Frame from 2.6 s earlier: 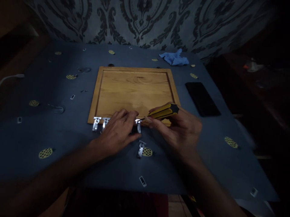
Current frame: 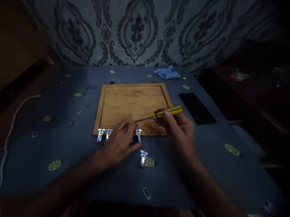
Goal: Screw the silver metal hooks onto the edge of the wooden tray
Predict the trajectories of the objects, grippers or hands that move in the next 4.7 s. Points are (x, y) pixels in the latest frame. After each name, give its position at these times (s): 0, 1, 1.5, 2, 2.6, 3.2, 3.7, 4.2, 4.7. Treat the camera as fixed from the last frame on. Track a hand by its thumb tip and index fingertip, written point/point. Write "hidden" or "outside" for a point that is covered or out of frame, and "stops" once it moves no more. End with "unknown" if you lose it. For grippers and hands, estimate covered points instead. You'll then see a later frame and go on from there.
yellow and black screwdriver: (162, 114) (130, 101) stops
small dark screw: (91, 105) (91, 105) (91, 105) (92, 106) (104, 91) (141, 130) hidden hidden hidden
left hand: (139, 143)/(138, 130) (144, 145)/(138, 130) (145, 144)/(139, 128) (145, 142)/(140, 127) (141, 142)/(139, 129) (139, 142)/(139, 129) (139, 142)/(140, 127) (137, 139)/(140, 129) (137, 139)/(141, 128)
right hand: (163, 109)/(158, 111) (128, 104)/(132, 105) (94, 108)/(94, 103) (93, 110)/(94, 104) (106, 95)/(105, 95) (140, 133)/(142, 126) (139, 134)/(139, 127) stops

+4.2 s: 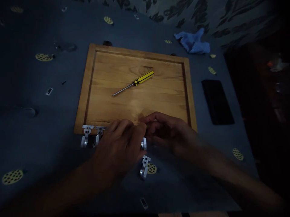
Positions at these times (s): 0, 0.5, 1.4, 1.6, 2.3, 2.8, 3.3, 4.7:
right hand: (143, 137)/(141, 125) (144, 137)/(142, 127) (154, 144)/(142, 134) (156, 145)/(142, 136) (155, 147)/(143, 139) (158, 144)/(146, 138) (156, 144)/(144, 137) (150, 85)/(145, 82)

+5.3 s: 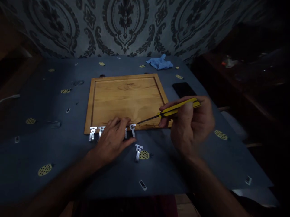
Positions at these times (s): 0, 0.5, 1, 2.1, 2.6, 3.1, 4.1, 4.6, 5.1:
yellow and black screwdriver: (171, 111) (159, 115) (155, 116) (148, 114) (150, 116) (146, 112) (158, 112) (154, 113) (155, 113)
right hand: (185, 100)/(178, 104) (167, 107)/(163, 111) (161, 110)/(158, 112) (135, 118)/(142, 113) (137, 118)/(147, 118) (134, 117)/(140, 116) (144, 113)/(152, 117) (146, 115)/(143, 112) (145, 116)/(145, 113)

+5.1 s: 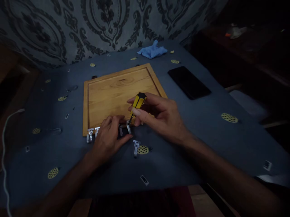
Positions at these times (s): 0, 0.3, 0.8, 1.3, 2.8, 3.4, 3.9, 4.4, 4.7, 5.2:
yellow and black screwdriver: (137, 106) (145, 103) (142, 105) (138, 108) hidden (142, 115) (142, 115) (135, 111) (142, 110) (151, 108)
right hand: (128, 111)/(131, 108) (132, 105)/(143, 107) (130, 109)/(139, 111) (126, 112)/(135, 112) unknown

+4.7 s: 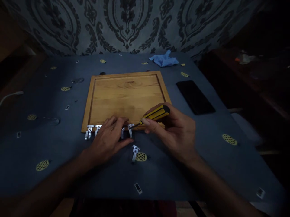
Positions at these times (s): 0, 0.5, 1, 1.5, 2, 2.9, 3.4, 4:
yellow and black screwdriver: (152, 116) (162, 117) (157, 119) (143, 114) (146, 112) (154, 115) (151, 115) (148, 116)
right hand: (138, 118)/(147, 121) (146, 116)/(156, 121) (142, 121)/(151, 124) (135, 121)/(141, 123) (138, 118)/(139, 114) (141, 117)/(151, 120) (138, 118)/(148, 122) (138, 120)/(147, 121)

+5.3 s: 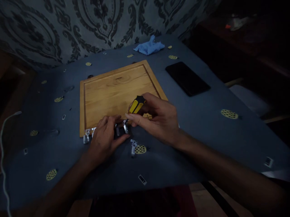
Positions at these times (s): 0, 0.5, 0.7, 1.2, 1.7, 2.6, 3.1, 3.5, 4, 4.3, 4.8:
yellow and black screwdriver: (135, 107) (134, 113) (134, 112) (132, 114) (131, 113) (134, 116) (126, 117) (123, 116) (138, 112) (136, 112) (130, 117)
right hand: (123, 116)/(133, 114) (123, 121)/(129, 116) (122, 122)/(129, 115) (120, 123)/(127, 116) (125, 115)/(127, 109) (128, 121)/(127, 113) (120, 122)/(120, 116) (120, 122)/(114, 115) (132, 112)/(135, 109) (129, 116)/(131, 110) (125, 122)/(118, 110)

